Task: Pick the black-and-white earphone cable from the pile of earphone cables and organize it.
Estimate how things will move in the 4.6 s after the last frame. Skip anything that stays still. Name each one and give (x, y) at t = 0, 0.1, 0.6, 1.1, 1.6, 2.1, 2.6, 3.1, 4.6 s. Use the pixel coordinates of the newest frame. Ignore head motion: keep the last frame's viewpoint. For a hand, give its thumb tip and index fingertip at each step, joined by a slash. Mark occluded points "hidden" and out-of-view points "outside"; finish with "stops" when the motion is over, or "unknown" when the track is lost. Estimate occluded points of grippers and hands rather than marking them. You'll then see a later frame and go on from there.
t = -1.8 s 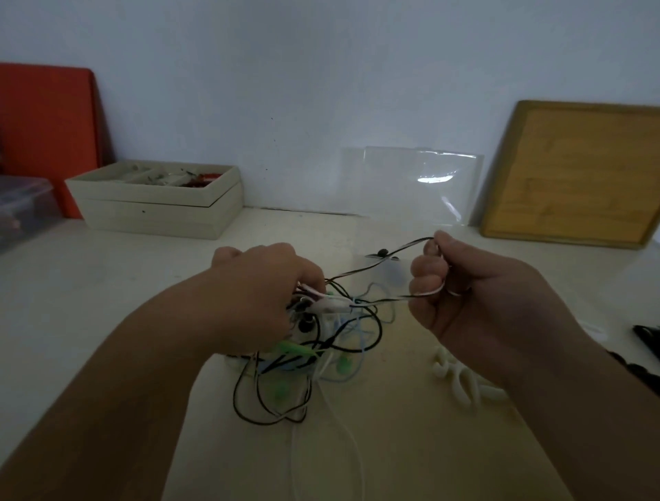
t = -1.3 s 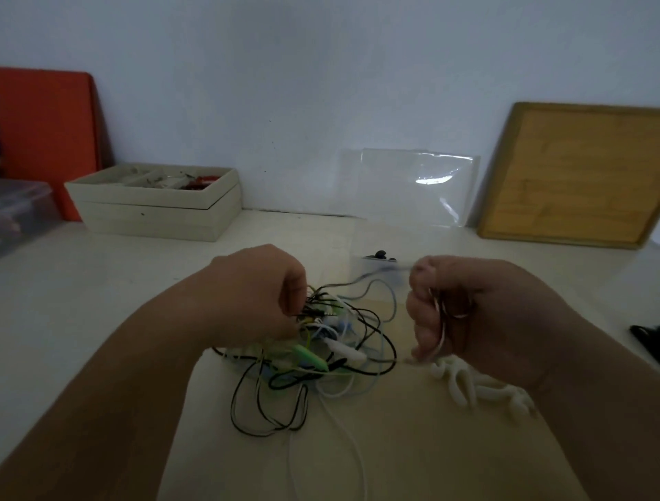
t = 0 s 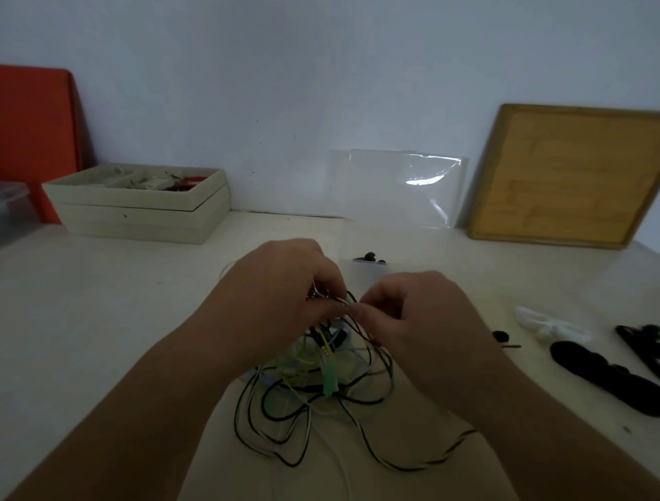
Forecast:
black-and-white earphone cable: (356, 320) (355, 319) (350, 312) (371, 287) (398, 289) (393, 246) (428, 263) (374, 417) (439, 339)
tangled pile of colored earphone cables: (315, 370) (314, 368) (316, 364) (320, 368) (325, 334) (262, 284) (275, 319) (299, 330) (312, 344)
left hand: (352, 305)/(353, 298) (351, 322)/(349, 295) (328, 332)/(325, 329) (356, 326)/(341, 306) (332, 260)/(341, 250) (187, 201)/(203, 191) (245, 245)/(221, 240) (292, 248)/(278, 236) (336, 250)/(333, 264)
right hand: (341, 302)/(355, 320) (354, 300)/(361, 318) (364, 295)/(368, 302) (397, 252)/(386, 283) (406, 258)/(426, 312) (480, 232)/(472, 267) (546, 234)/(548, 240) (364, 276)/(361, 252) (538, 212)/(543, 243)

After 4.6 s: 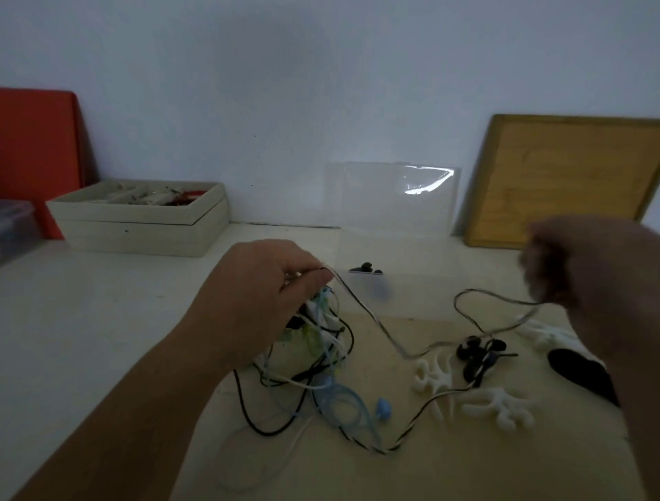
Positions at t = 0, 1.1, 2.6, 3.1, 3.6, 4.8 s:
black-and-white earphone cable: (433, 349) (466, 351) hidden hidden hidden (463, 315)
tangled pile of colored earphone cables: (307, 356) (298, 352) hidden (289, 360) hidden (282, 357)
left hand: (329, 262)/(327, 276) (287, 316)/(297, 305) unknown
right hand: (528, 221)/(533, 252) (463, 258)/(467, 290) unknown

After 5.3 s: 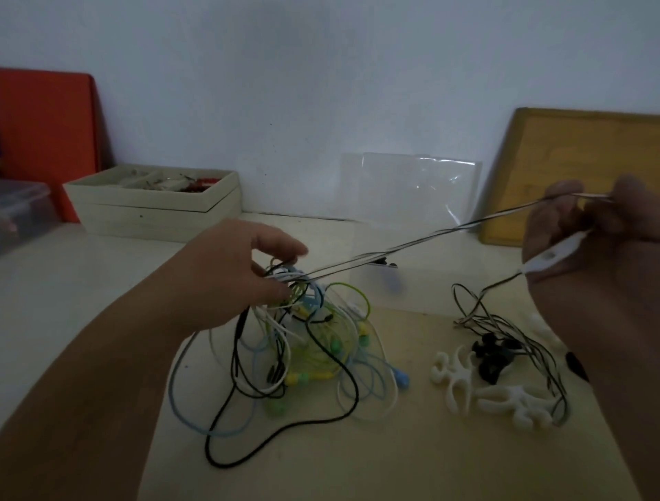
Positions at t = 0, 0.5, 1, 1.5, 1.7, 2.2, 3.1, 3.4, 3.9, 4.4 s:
black-and-white earphone cable: (494, 314) (497, 317) (461, 353) (500, 324) (494, 329) (392, 295) (454, 331) (443, 315) (433, 314) (429, 351)
tangled pile of colored earphone cables: (294, 346) (290, 308) (277, 345) (287, 360) (288, 347) (316, 371) (314, 305) (318, 340) (331, 350) (336, 339)
left hand: (293, 296)/(312, 252) (260, 238)/(271, 244) (282, 286)/(266, 236) (332, 282)/(335, 287) (323, 246)/(323, 269) (381, 280)/(364, 292) (280, 247)/(281, 252) (309, 302)/(335, 254) (345, 332)/(342, 327) (336, 296)/(336, 301)

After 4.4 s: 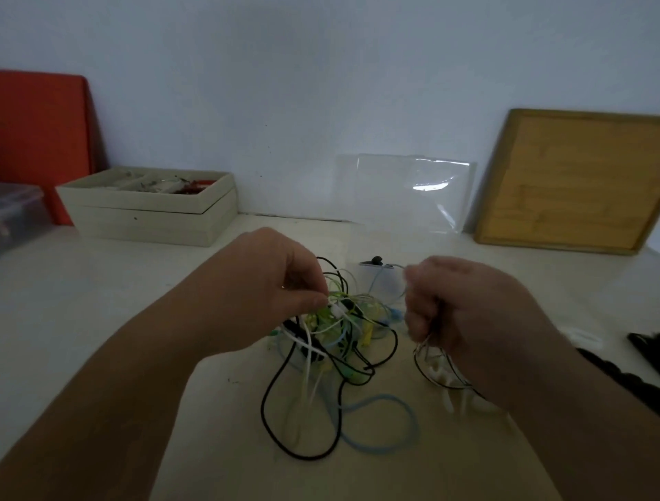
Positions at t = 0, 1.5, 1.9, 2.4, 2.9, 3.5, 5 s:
black-and-white earphone cable: (425, 351) (489, 365) (485, 358) (494, 361) (494, 360) (500, 363) (576, 356)
tangled pile of colored earphone cables: (332, 341) (311, 355) (309, 356) (309, 365) (301, 381) (310, 386) (264, 338)
left hand: (331, 297)/(331, 302) (347, 286)/(357, 250) (358, 297)/(361, 293) (362, 298)/(355, 308) (366, 355)/(356, 347) (360, 353)/(344, 346) (510, 301)/(494, 351)
right hand: (400, 275)/(430, 300) (434, 237)/(475, 294) (447, 229)/(474, 288) (467, 261)/(476, 285) (482, 241)/(461, 242) (493, 243)/(467, 258) outside

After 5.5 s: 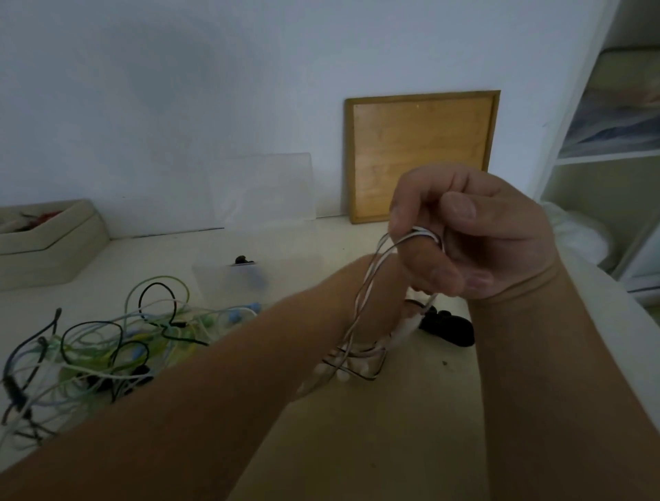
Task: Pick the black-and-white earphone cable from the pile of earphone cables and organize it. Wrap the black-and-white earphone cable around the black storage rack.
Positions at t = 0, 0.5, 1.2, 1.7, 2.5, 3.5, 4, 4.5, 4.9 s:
black-and-white earphone cable: (334, 319) (335, 330) (267, 350) (293, 343) (288, 344) (283, 346) (286, 350) (285, 350) (275, 347)
black cable storage rack: (381, 291) (332, 259) (202, 256) (209, 274) (204, 284) (203, 277) (204, 288) (212, 278) (201, 272)

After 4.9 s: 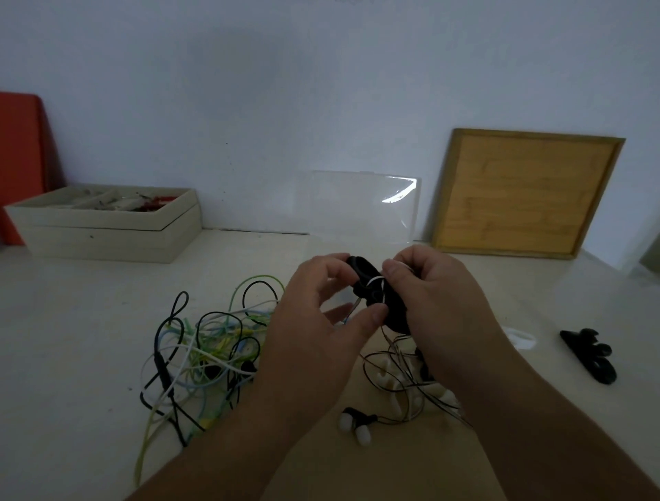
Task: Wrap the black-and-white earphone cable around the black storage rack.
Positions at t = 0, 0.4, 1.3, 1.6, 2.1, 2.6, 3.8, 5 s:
black-and-white earphone cable: (400, 374) (398, 380) (399, 377) (442, 350) (448, 348) (436, 368) (427, 371) (428, 356)
black cable storage rack: (378, 292) (376, 307) (378, 314) (333, 287) (337, 329) (348, 328) (371, 316) (363, 306)
left hand: (384, 309)/(363, 289) (384, 309)/(361, 292) (377, 309)/(359, 296) (317, 270)/(311, 271) (336, 324)/(332, 304) (346, 322)/(341, 303) (388, 320)/(373, 277) (351, 313)/(361, 263)
right hand: (387, 258)/(386, 280) (373, 263)/(371, 287) (404, 246)/(394, 265) (505, 205)/(522, 219) (596, 181)/(604, 183) (464, 276)/(464, 281) (395, 258)/(388, 279) (402, 253)/(391, 271)

